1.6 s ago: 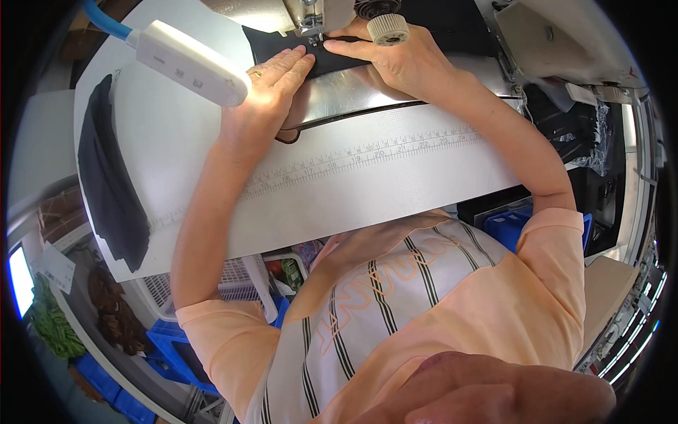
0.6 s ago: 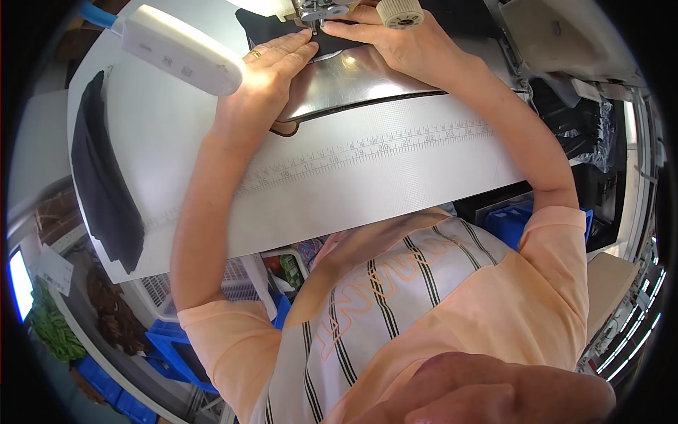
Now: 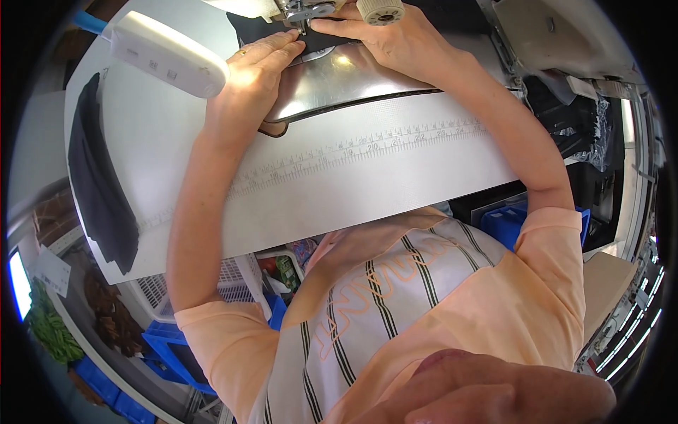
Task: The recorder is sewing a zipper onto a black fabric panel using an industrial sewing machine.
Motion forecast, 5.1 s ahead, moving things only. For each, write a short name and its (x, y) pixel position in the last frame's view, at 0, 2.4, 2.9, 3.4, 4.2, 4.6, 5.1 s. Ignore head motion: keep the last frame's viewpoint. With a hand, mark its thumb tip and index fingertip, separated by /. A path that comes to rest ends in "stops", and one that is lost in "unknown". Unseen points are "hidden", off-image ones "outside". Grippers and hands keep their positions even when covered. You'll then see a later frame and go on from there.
black fabric panel with sewn zipper: (328, 38) hidden hidden (391, 121) (385, 120) (384, 123) (375, 117)

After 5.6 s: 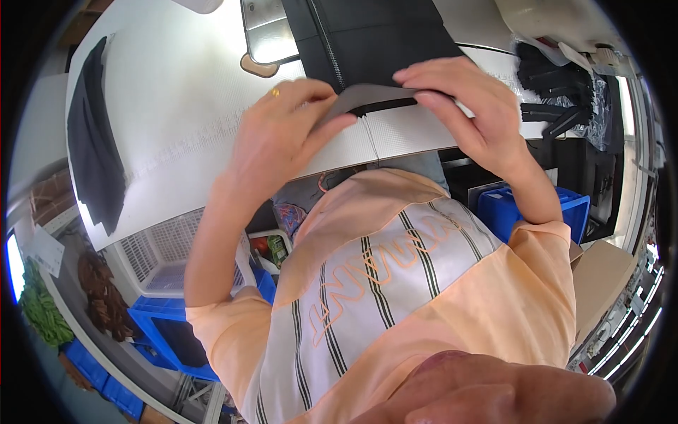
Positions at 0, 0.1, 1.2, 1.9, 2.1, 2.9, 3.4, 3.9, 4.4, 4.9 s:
black fabric panel with sewn zipper: (376, 45) (375, 54) (386, 71) (378, 83) (373, 75) (377, 59) (379, 50) (372, 28) (363, 2) (347, 20)
left hand: (348, 125)/(335, 105) (355, 106)/(333, 102) (348, 111)/(331, 104) (334, 163)/(357, 118) (336, 164)/(350, 117) (308, 70)/(309, 46) (309, 67)/(309, 41) (306, 44)/(304, 20) (309, 44)/(307, 18) (311, 36)/(307, 13)
right hand: (420, 112)/(420, 94) (432, 176)/(440, 148) (404, 160)/(408, 127) (345, 51)/(325, 23) (357, 82)/(333, 46) (374, 136)/(349, 114) (375, 134)/(349, 111) (365, 101)/(337, 79) (354, 62)/(326, 42) (372, 4)/outside

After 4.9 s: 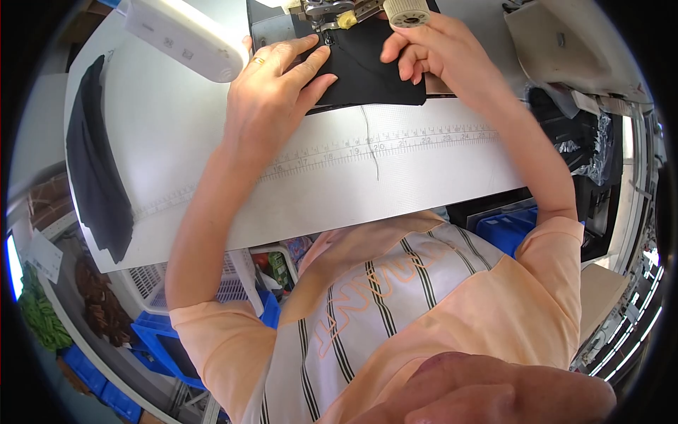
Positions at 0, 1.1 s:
black fabric panel with sewn zipper: (366, 64) (372, 47)
left hand: (326, 79)/(323, 52) (323, 65)/(318, 43)
right hand: (392, 47)/(373, 33) (440, 88)/(428, 57)

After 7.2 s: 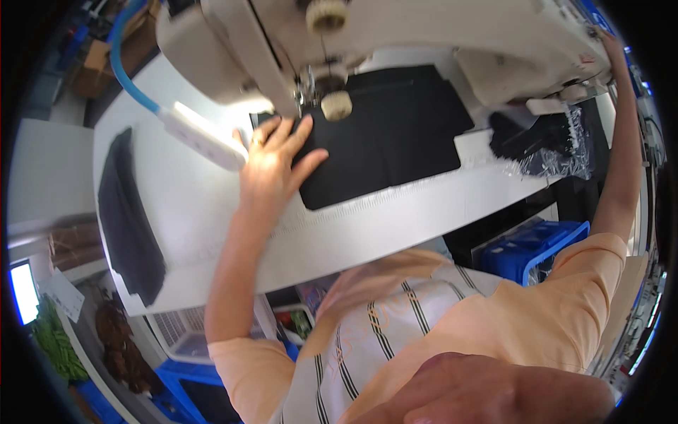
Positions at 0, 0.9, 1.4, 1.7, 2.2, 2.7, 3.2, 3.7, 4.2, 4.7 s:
black fabric panel with sewn zipper: (381, 136) (361, 133) (371, 190) (375, 267) (368, 272) (380, 277) (350, 285) (338, 287) (313, 255) (324, 249)
metal thread snips: hidden hidden hidden hidden hidden (474, 252) (343, 205) (315, 218) (417, 121) (436, 132)
left hand: (320, 157)/(305, 121) (342, 217)/(324, 158) (315, 232)/(326, 222) (332, 313)/(342, 303) (331, 313)/(340, 301) (333, 249)/(331, 221) (334, 255)/(335, 249) (334, 261)/(332, 257) (243, 231)/(246, 228) (279, 235)/(275, 224)
right hand: (595, 22)/(592, 22) (581, 15)/(576, 11) (576, 11)/(577, 13) unknown

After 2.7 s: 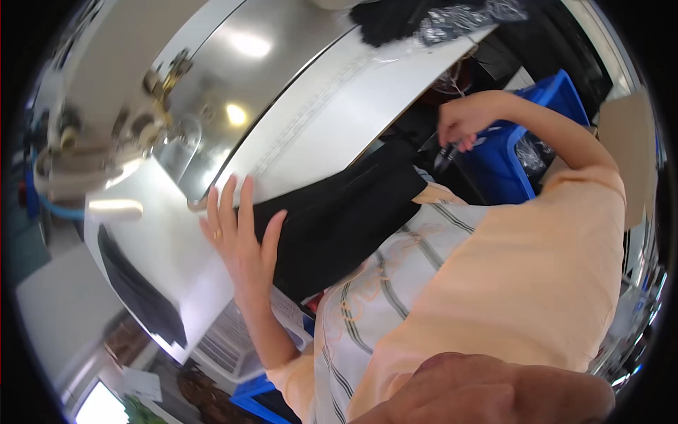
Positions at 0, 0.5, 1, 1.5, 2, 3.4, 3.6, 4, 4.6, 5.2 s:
black fabric panel with sewn zipper: (334, 223) (304, 244) (294, 251) (261, 230) (266, 219) hidden hidden hidden hidden hidden
metal thread snips: (449, 154) (258, 170) (242, 195) (289, 52) (311, 50) stops
black fabric panel with slit: (140, 291) (140, 291) (140, 291) (140, 291) (140, 291) (149, 296) (139, 283) (144, 276) (160, 261) (166, 249)
black rectangular fabric strip: hidden hidden hidden hidden hidden hidden hidden hidden outside (262, 191)
left hand: (272, 216)/(254, 190) (278, 220)/(271, 215) (279, 227)/(271, 225) (195, 238)/(199, 233) (224, 226)/(219, 218) (141, 275)/(136, 284) (129, 284)/(134, 285) (169, 286)/(159, 282) (184, 229)/(168, 222) (249, 253)/(245, 228)
right hand: (448, 135)/(444, 143) (268, 174)/(256, 159) (256, 192)/(238, 180) (314, 87)/(286, 71) (310, 159)/(272, 124) (312, 107)/(290, 96) (309, 115)/(287, 103) (422, 32)/(411, 6) unknown

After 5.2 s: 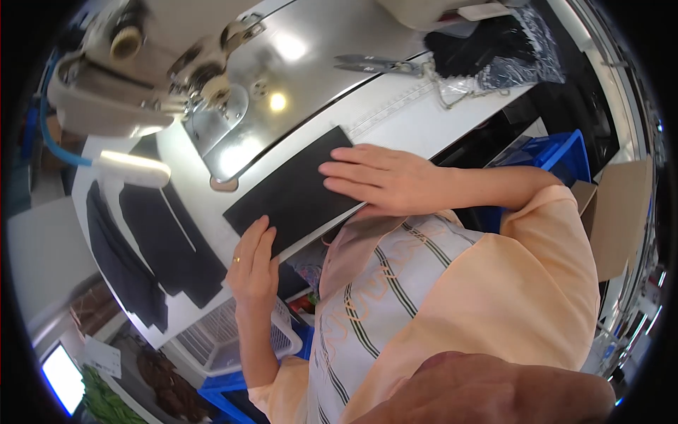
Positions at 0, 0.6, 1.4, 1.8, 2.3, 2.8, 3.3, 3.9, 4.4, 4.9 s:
black rectangular fabric strip: (297, 191) (302, 186) (307, 175) (310, 180) (311, 177) (308, 192) (302, 181) (300, 174) (328, 180) (326, 177)
black metal-toothed zipper: hidden hidden hidden hidden hidden hidden (478, 54) (338, 202) (295, 188) (292, 186)
left hand: (266, 252)/(270, 225) (265, 224)/(263, 218) (293, 248)/(274, 226) (289, 244)/(270, 226) (282, 229)/(261, 212) (271, 190)/(251, 161) (270, 180)/(250, 149) (270, 179)/(260, 158) (271, 176)/(265, 155) (266, 179)/(266, 158)
right hand: (364, 210)/(334, 182) (356, 153)/(353, 146) (343, 239)/(304, 201) (394, 179)/(376, 156) (405, 171)/(392, 167) (497, 69)/(490, 57) (506, 53)/(496, 38) (359, 176)/(344, 177) (299, 161)/(288, 158) (294, 152)/(269, 139)

